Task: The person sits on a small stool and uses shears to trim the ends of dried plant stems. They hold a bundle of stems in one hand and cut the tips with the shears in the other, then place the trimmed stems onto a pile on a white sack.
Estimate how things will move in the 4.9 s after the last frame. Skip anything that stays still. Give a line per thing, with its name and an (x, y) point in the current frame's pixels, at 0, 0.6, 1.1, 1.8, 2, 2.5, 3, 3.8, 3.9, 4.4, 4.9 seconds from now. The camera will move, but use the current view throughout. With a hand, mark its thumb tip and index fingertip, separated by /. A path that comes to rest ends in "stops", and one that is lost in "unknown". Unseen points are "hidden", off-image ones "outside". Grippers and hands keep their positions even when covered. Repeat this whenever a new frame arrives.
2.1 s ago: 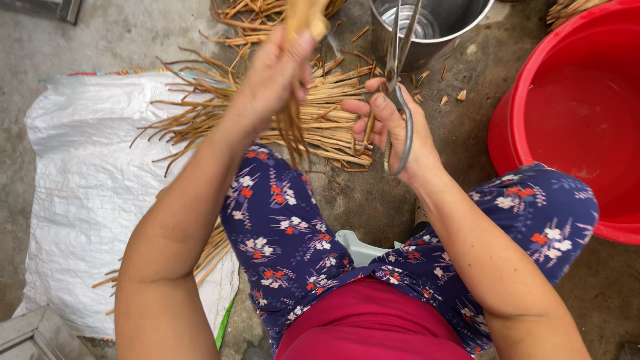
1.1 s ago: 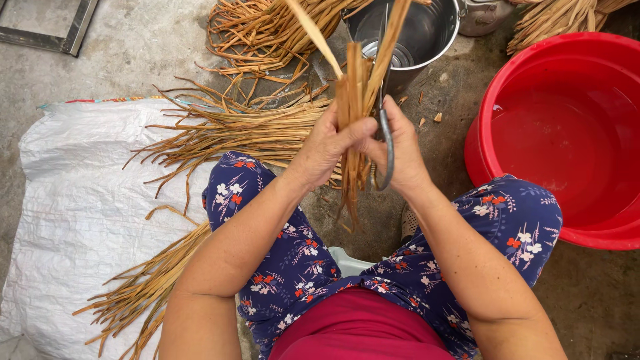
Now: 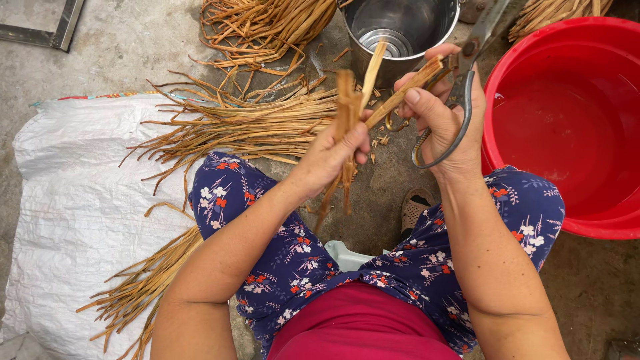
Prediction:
metal shears: (464, 68) (423, 82) (378, 109) (386, 112) (423, 96) (428, 95) (433, 86) (370, 119) (371, 119) (407, 110) (435, 83)
bundle of dried stems: (347, 130) (346, 123) (329, 119) (339, 120) (337, 118) (360, 125) (349, 137) (341, 131) (340, 131) (354, 118) (351, 132)
left hand: (360, 125)/(373, 116) (364, 124)/(361, 112) (348, 105)/(349, 100) (359, 109)/(363, 108) (353, 103)/(363, 99) (386, 143)/(378, 109) (372, 129)/(376, 122) (350, 106)/(357, 103) (349, 106)/(357, 104) (368, 121)/(354, 97) (365, 126)/(368, 102)
right hand: (408, 93)/(432, 56) (375, 113)/(397, 77) (348, 146)/(376, 96) (359, 132)/(371, 108) (384, 112)/(401, 92) (382, 114)/(408, 84) (389, 107)/(407, 78) (345, 145)/(362, 114) (346, 144)/(360, 117) (358, 130)/(387, 101) (391, 112)/(402, 78)

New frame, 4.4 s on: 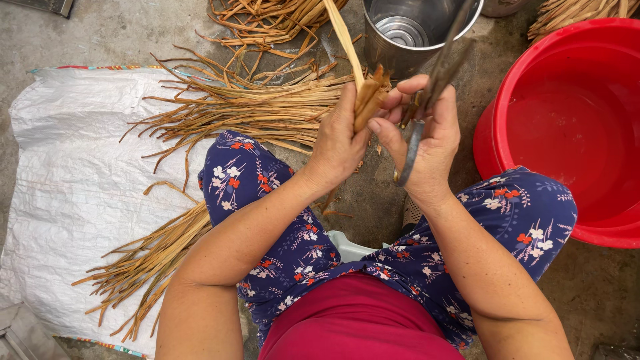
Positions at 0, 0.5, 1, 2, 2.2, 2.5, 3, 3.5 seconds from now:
metal shears: (424, 103) (456, 77) (408, 106) (395, 110) (441, 89) (469, 63) (537, 57) (466, 94)
bundle of dried stems: (366, 108) (363, 122) (350, 117) (354, 118) (354, 114) (375, 128) (344, 127) (322, 108)
left hand: (380, 112)/(368, 85) (378, 116)/(382, 92) (364, 101)/(369, 91) (363, 95)/(367, 84) (372, 107)/(376, 94) (393, 154)/(389, 120) (371, 117)/(380, 103) (332, 77)/(348, 64)
right hand: (371, 120)/(404, 92) (407, 104)/(422, 69) (370, 121)/(395, 82) (367, 124)/(379, 111) (403, 97)/(414, 82) (429, 79)/(440, 55) (477, 66)/(508, 46) (419, 110)/(492, 40)

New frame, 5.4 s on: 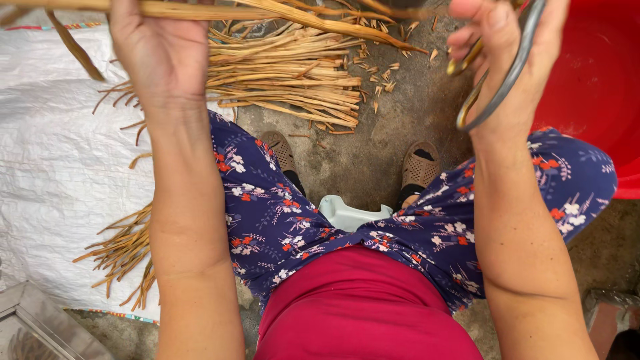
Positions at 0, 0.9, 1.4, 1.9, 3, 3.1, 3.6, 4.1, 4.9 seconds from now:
metal shears: (505, 45) (355, 93) (389, 81) (351, 105) (359, 101) (363, 104) (327, 128) (349, 90) (335, 91)
bundle of dried stems: (200, 12) (147, 19) (143, 22) (148, 21) (173, 14) (177, 14) (195, 10) (223, 14) (235, 13)
left hand: outside (45, 6)/(55, 7) (35, 15)/(46, 12) (44, 9)/(55, 6) (83, 0)/outside outside outside outside outside
right hand: (497, 18)/outside (364, 93)/(338, 105) (393, 78)/(369, 89) (363, 103)/(334, 119) (360, 105)/(343, 122) (363, 107)/(347, 122) (335, 130)/(312, 147) (359, 80)/(336, 101) (344, 84)/(322, 108)

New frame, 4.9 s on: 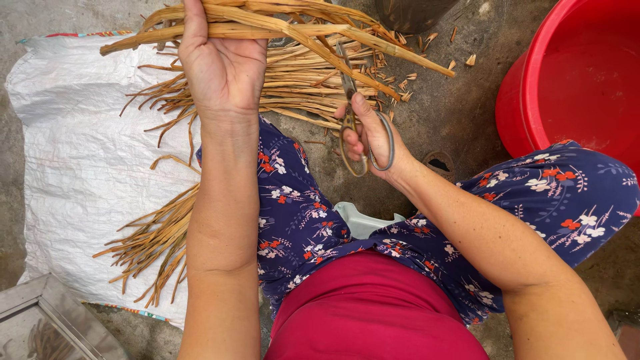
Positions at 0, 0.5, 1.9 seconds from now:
metal shears: (353, 100) (398, 128) (447, 120)
bundle of dried stems: (260, 25) (242, 26) (288, 31)
left hand: outside (233, 1)/(262, 7) outside
right hand: (362, 94)/(339, 117) (355, 130)/(381, 89) (408, 124)/(418, 76)

